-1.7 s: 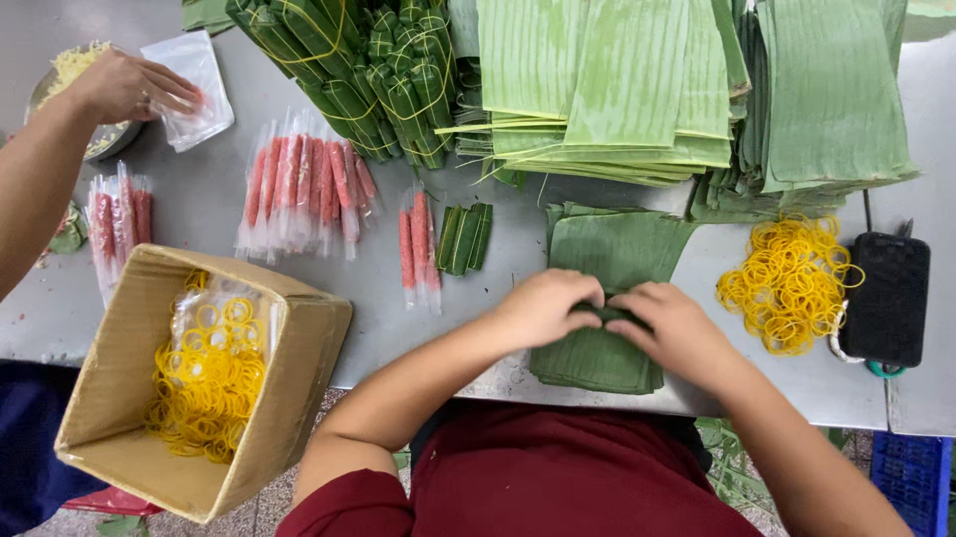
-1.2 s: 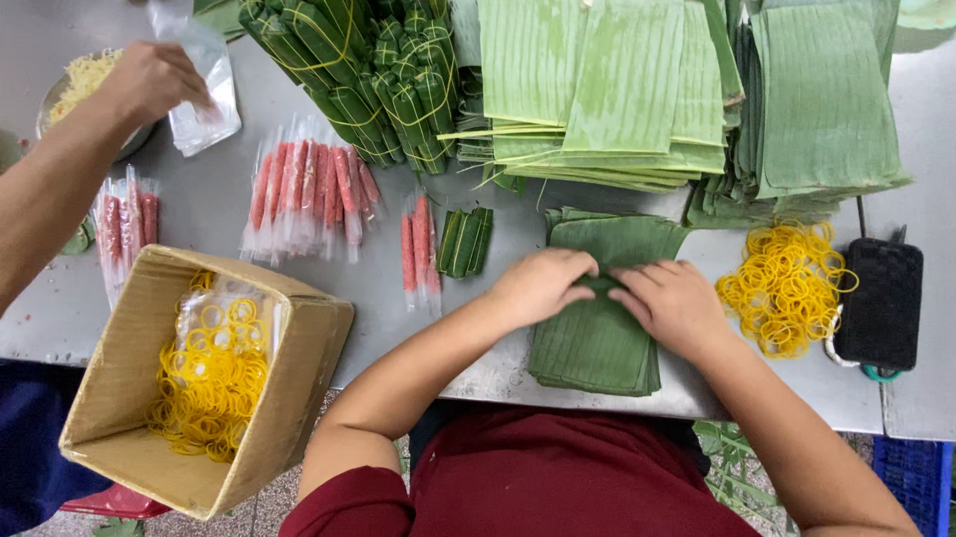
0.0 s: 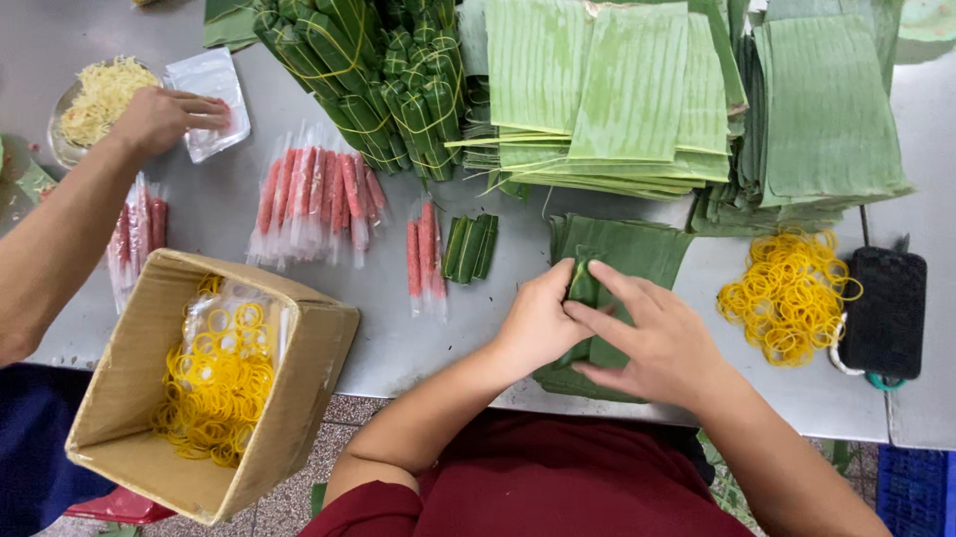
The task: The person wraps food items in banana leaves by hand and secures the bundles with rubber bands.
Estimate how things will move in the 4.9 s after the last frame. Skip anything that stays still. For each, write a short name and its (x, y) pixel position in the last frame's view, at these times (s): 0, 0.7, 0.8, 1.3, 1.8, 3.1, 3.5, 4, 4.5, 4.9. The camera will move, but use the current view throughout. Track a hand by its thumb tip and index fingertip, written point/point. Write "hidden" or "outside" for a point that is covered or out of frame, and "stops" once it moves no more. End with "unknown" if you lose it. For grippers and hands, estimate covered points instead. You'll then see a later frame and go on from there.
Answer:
banana leaf parcel: (583, 291) (599, 329) (617, 348) (615, 325) (646, 356) (586, 324) (569, 298) (576, 318) (587, 344) (473, 261)
yellow rubber band: hidden hidden hidden hidden hidden (609, 321) (596, 323) (580, 326) (611, 354) hidden
left hand: (604, 312)/(591, 280) (599, 349)/(611, 288) (602, 352)/(623, 309) (616, 363)/(618, 299) (613, 401)/(643, 312) (582, 373)/(581, 272) (565, 324)/(575, 255) (601, 362)/(565, 270) (587, 409)/(609, 294) (479, 315)/(463, 228)
right hand: (587, 361)/(582, 307) (598, 361)/(595, 308) (604, 359)/(596, 327) (622, 348)/(614, 311) (655, 325)/(645, 317) (636, 342)/(623, 341) (583, 363)/(585, 349) (604, 333)/(590, 283) (624, 321)/(600, 314) (619, 235)/(622, 213)

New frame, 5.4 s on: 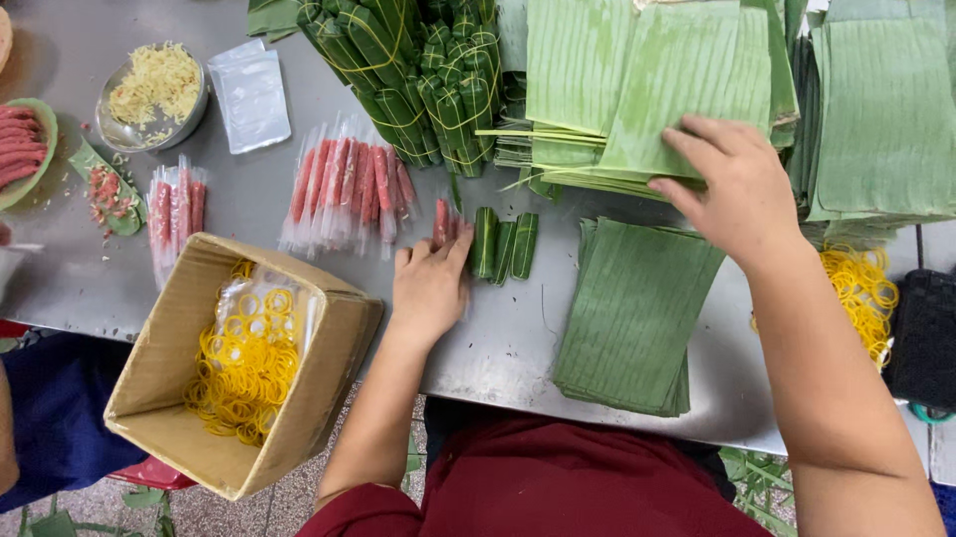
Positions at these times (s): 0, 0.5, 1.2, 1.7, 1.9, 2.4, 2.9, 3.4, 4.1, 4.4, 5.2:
small light green banana leaf piece: (675, 92) (651, 132) (593, 290) (530, 237) (703, 343) (622, 407) (701, 317) (693, 277) (614, 290) stops
pink sausage in plastic sleeve: hidden hidden hidden hidden hidden hidden hidden hidden (491, 245) (597, 306) (611, 320)
left hand: (458, 281)/(466, 228) (496, 253)/(502, 233) (552, 231)/(570, 226) (558, 270)/(561, 238) (640, 381)/(641, 376) (633, 386)/(638, 376) (606, 348)/(597, 291) (492, 276)/(501, 249) (502, 286)/(488, 253) (576, 298)/(590, 298) (599, 327)/(602, 314)
right hand: (657, 183)/(669, 133) (704, 194)/(673, 170) (668, 318)/(641, 302) outside/(929, 303) (710, 326)/(707, 305) (642, 377)/(659, 349) (744, 318)/(738, 300) (715, 303)/(715, 283) (595, 355)/(589, 321) (629, 335)/(621, 327) (620, 339)/(622, 317)

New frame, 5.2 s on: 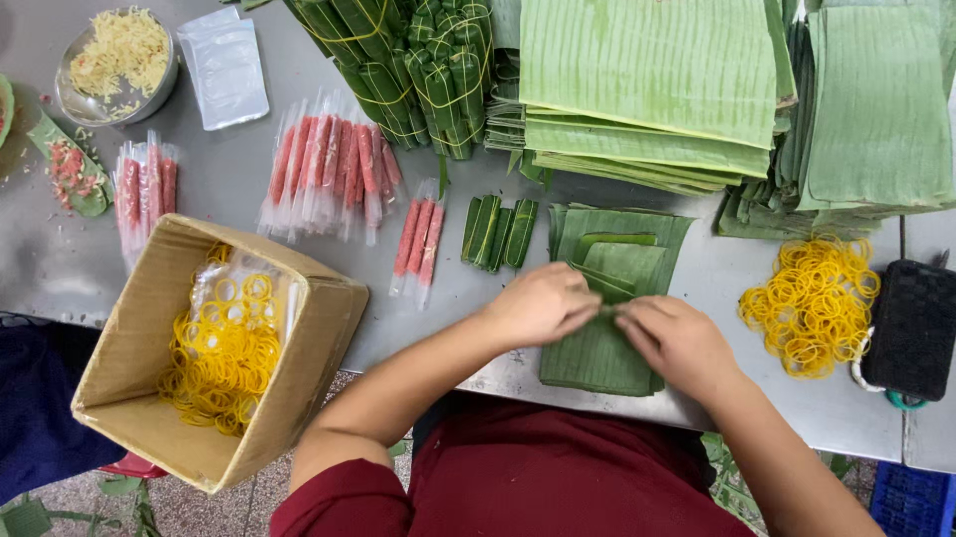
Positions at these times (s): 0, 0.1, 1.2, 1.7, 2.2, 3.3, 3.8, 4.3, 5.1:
small light green banana leaf piece: (615, 273) (620, 268) (603, 310) hidden hidden hidden hidden hidden hidden
dark green banana leaf wrapper: (606, 321) (606, 321) (606, 321) (618, 306) (621, 299) (624, 290) (636, 314) (623, 288) (655, 327)
left hand: (596, 315)/(598, 303) (599, 291)/(596, 277) (564, 387)/(574, 355) (601, 299)/(595, 286) (606, 304)/(601, 288) (626, 303)/(632, 265) (623, 344)/(644, 288) (633, 325)/(623, 252) (634, 366)/(639, 278)
right hand: (616, 328)/(618, 306) (621, 307)/(626, 290) (618, 385)/(618, 321) (628, 320)/(632, 299) (623, 314)/(626, 293) (658, 305)/(657, 258) (673, 317)/(676, 303) (732, 370)/(770, 299) (650, 347)/(639, 296)

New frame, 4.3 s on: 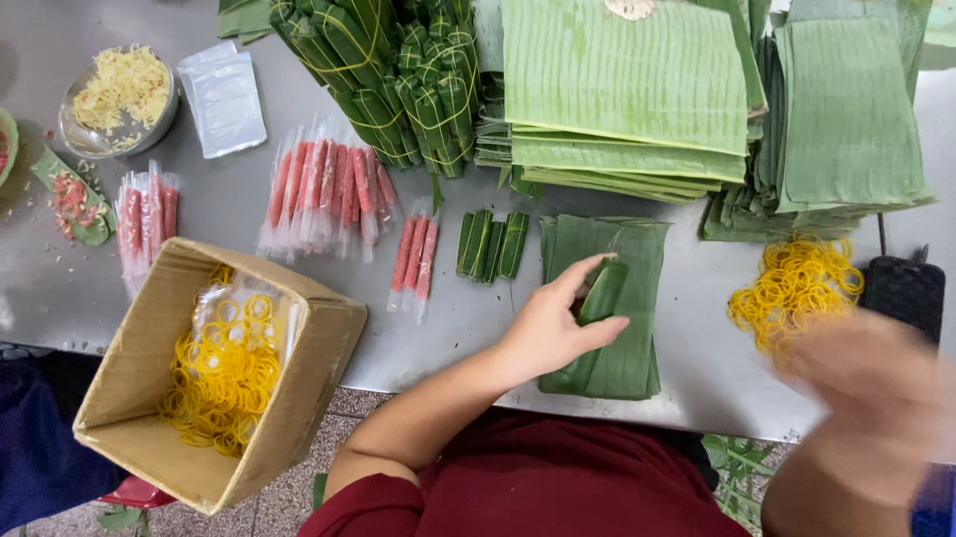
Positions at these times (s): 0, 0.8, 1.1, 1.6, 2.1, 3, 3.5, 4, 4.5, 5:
dark green banana leaf wrapper: (602, 292) (629, 329) (632, 357) (631, 351) (639, 352) (622, 338) (622, 336) (605, 326) (620, 356) (586, 302)
yellow rubber band: hidden hidden hidden hidden hidden hidden hidden hidden (655, 304) (577, 306)
left hand: (620, 329)/(608, 258) (623, 369)/(624, 283) (617, 355)/(643, 309) (621, 333)/(640, 381) (611, 389)/(661, 320) (614, 398)/(631, 282) (615, 392)/(648, 280) (601, 380)/(612, 277) (611, 415)/(637, 301) (590, 340)/(601, 268)
right hand: (716, 369)/(748, 298) (637, 350)/(624, 301) (618, 373)/(613, 331) (617, 350)/(624, 323) (668, 332)/(654, 312) (811, 295)/(816, 294) (662, 320)/(663, 310) (829, 291)/(832, 291) (669, 305)/(648, 315) (587, 359)/(597, 346)

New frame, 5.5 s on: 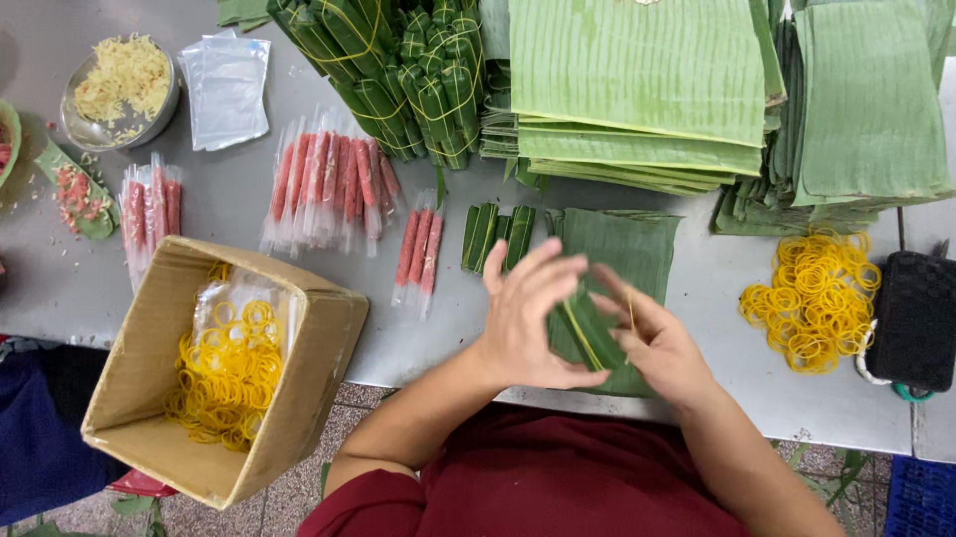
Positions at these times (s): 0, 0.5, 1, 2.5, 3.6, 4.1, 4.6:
dark green banana leaf wrapper: (586, 328) (583, 360) (472, 228) stops
large banana leaf with pale spot: (636, 66) (636, 66) (636, 66) (641, 29) (633, 159) (465, 107) (687, 176)
yellow rubber band: (586, 336) (608, 362) hidden hidden hidden hidden hidden
left hand: (614, 369)/(572, 279) (573, 427)/(609, 310) (479, 301)/(475, 230) (321, 140)/(249, 128) (521, 184)/(558, 185) (453, 209)/(467, 172) (547, 263)/(535, 219)
right hand: (612, 338)/(605, 281) (621, 331)/(595, 319) (588, 312)/(572, 300) (656, 87)/(671, 83) (681, 215)/(660, 208) (851, 170)/(862, 128) (798, 249)/(779, 180)

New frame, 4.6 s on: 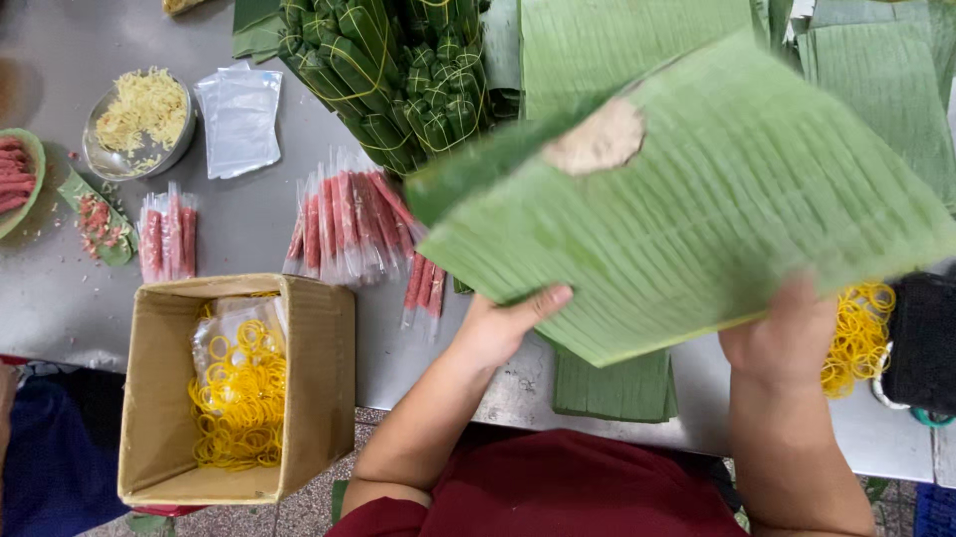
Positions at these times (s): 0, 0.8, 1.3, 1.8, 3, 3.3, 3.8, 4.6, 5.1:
large banana leaf with pale spot: (687, 201) (849, 94) (704, 104) stops
torn green banana leaf piece: hidden (284, 294) (639, 331) (609, 406) (614, 319) (619, 317) (619, 317) (621, 308) (619, 306)
pink sausage in plastic sleeve: hidden hidden (418, 279) (418, 279) (555, 337) (598, 345) (615, 342) (613, 338) (597, 335)
left hand: (552, 285)/(540, 240) (319, 262)/(335, 242) (616, 359)/(635, 351) (622, 402)/(617, 402) (571, 351)/(563, 338) (592, 344)/(592, 339) (577, 328)/(584, 340) (603, 356)/(605, 339) (607, 332)/(606, 319)
right hand: (800, 274)/(779, 204) (853, 137)/(814, 158) (647, 320)/(635, 305) (614, 389)/(626, 371) (611, 376)/(601, 338) (636, 378)/(629, 358) (660, 368)/(656, 387) (630, 361)/(626, 339) (626, 339)/(630, 316)

